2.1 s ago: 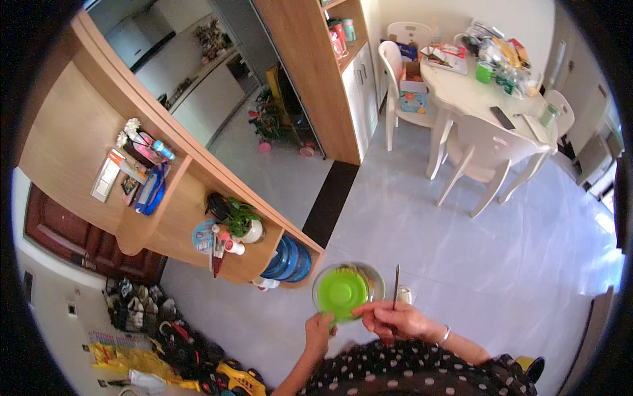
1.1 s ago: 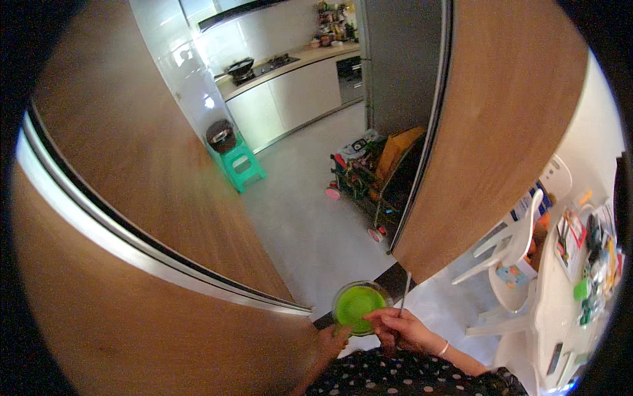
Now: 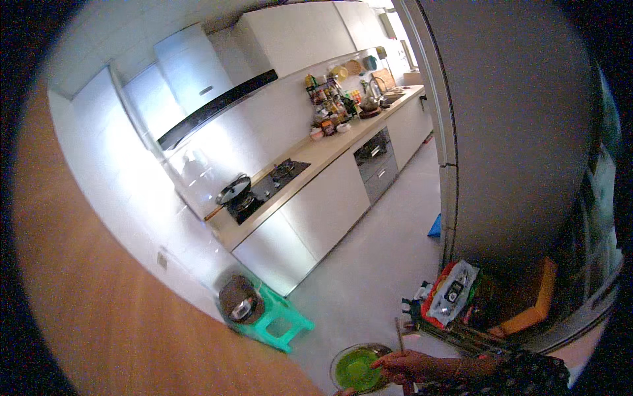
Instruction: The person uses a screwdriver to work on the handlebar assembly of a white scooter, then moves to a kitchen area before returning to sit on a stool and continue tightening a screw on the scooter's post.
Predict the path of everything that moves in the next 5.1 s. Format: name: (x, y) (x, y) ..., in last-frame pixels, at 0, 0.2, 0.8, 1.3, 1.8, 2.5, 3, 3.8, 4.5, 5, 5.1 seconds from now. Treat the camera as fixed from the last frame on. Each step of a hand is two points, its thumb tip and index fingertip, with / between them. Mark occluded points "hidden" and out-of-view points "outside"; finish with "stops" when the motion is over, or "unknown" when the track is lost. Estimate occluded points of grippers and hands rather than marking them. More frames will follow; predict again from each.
glass kettle with green lid and handle: (360, 368) (332, 326) (302, 219) (324, 159) (314, 140) (303, 135) (302, 136) (304, 136) (304, 136) hidden hidden
long red-handled screwdriver: (404, 360) (358, 313) (324, 212) (341, 156) (332, 137) (320, 134) (316, 133) (310, 132) (312, 185) (312, 236) (318, 245)
left hand: (353, 385)/(351, 395) (328, 345)/(328, 352) (295, 243)/(297, 246) (315, 174)/(318, 180) (306, 154)/(308, 157) (301, 141)/(303, 144) (300, 140)/(302, 143) (302, 144)/(303, 150) (326, 178)/(328, 183) (318, 224)/(317, 225) (322, 232)/(321, 234)
right hand: (384, 364)/(374, 367) (339, 316)/(329, 325) (313, 208)/(307, 215) (333, 155)/(328, 162) (325, 136)/(322, 141) (316, 134)/(313, 137) (311, 133)/(310, 135) (305, 133)/(305, 137) (309, 183)/(311, 192) (309, 234)/(318, 249) (317, 243)/(327, 257)

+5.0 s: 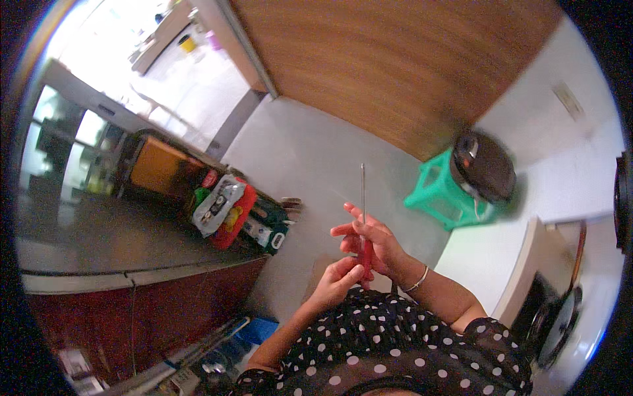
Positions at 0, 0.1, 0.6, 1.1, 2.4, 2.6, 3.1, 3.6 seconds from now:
long red-handled screwdriver: (364, 234) (342, 212) (265, 91) (207, 79) (163, 43) (161, 40) (178, 21) (195, 4)
left hand: (359, 266)/(366, 269) (343, 244)/(352, 247) (260, 119)/(269, 115) (208, 89)/(211, 85) (162, 44)/(165, 45) (160, 42)/(161, 43) (163, 23)/(166, 23) unknown
right hand: (357, 221)/(344, 207) (331, 199)/(320, 191) (262, 80)/(265, 89) (213, 54)/(211, 61) (166, 37)/(166, 42) (157, 40)/(157, 45) (178, 19)/(177, 21) (196, 3)/(195, 5)

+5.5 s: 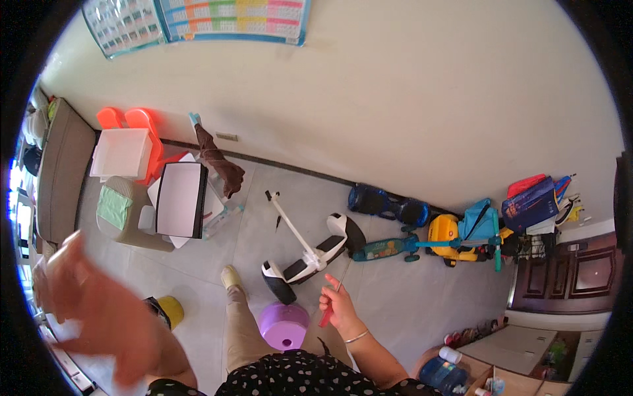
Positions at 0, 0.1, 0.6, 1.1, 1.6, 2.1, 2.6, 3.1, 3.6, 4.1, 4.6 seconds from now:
long red-handled screwdriver: (332, 300) (322, 305) (314, 277) (333, 270) (343, 282) (310, 284) (303, 262) (309, 255) (342, 261) (337, 255) (338, 252)
left hand: (117, 387)/(42, 298) (178, 219)/(168, 188) (285, 301)/(283, 283) (280, 288)/(280, 278) (283, 293)/(284, 279) (283, 282)/(276, 266) (283, 289)/(275, 270) (285, 294)/(281, 280) (303, 293)/(299, 278) (308, 290)/(301, 273) (308, 289)/(302, 278)
right hand: (324, 288)/(326, 276) (314, 291)/(320, 280) (308, 271)/(308, 265) (329, 263)/(333, 254) (338, 277)/(340, 266) (304, 282)/(303, 273) (301, 265)/(301, 256) (309, 259)/(309, 250) (337, 254)/(344, 249) (329, 254)/(348, 248) (328, 255)/(345, 245)

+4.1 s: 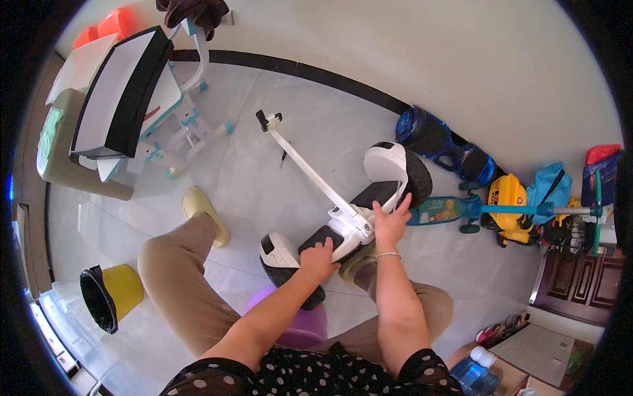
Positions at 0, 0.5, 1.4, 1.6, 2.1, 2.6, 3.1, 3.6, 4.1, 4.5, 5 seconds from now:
long red-handled screwdriver: (394, 207) (394, 201) (374, 249) (368, 256) (328, 160) (303, 146) stops
white self-balancing scooter with steering post: (352, 225) (352, 223) (347, 225) (350, 227) (350, 227) (350, 233) (346, 237) stops
left hand: (337, 268)/(326, 236) (336, 266)/(326, 247) (282, 266)/(279, 241) (247, 238)/(242, 205) (262, 133)/(260, 119) (271, 121)/(270, 116) stops
right hand: (379, 205)/(413, 196) (376, 207)/(407, 189) (367, 255)/(373, 225) (357, 265)/(357, 225) (328, 163)/(322, 155) (304, 147)/(300, 146) stops

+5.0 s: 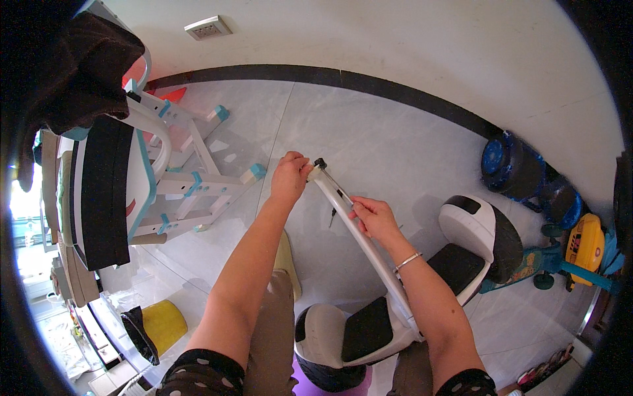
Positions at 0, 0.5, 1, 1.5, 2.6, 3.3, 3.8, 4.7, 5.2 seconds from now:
left hand: (310, 167)/(307, 161) (310, 167)/(307, 161) (309, 166)/(306, 160) (309, 166)/(308, 160) (307, 169)/(318, 159) (312, 170)/(323, 164) (312, 153)/(323, 164) (308, 147)/(321, 162) (307, 148)/(320, 163)

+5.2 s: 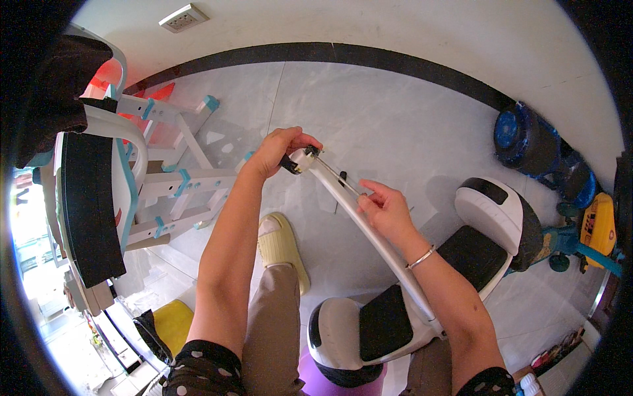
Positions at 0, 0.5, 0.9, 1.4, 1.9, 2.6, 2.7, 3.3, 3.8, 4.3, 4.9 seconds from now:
long red-handled screwdriver: (358, 194) (358, 194) (354, 202) (386, 196) (380, 209) stops
white self-balancing scooter with steering post: (418, 294) (418, 294) (416, 295) (417, 294) (404, 293) (408, 293) (415, 293) stops
small black screwdriver: (340, 186) (340, 186) (340, 186) (340, 186) (291, 197) (305, 208) (325, 178) (328, 176) (322, 174) (324, 171) (314, 169)
left hand: (300, 131)/(316, 146) (300, 131)/(317, 146) (299, 133)/(315, 147) (304, 142)/(318, 148) (298, 148)/(310, 154) (294, 145)/(309, 147) (296, 138)/(315, 143) (290, 129)/(310, 147) stops
right hand: (360, 199)/(360, 184) (361, 200)/(361, 176) (362, 196)/(352, 192) (386, 201)/(389, 179) (313, 215)/(306, 207) (318, 210)/(322, 205) (342, 180)/(347, 184) (331, 181)/(326, 186) (330, 180)/(325, 187) (330, 177)/(324, 187) (329, 186)/(332, 181)

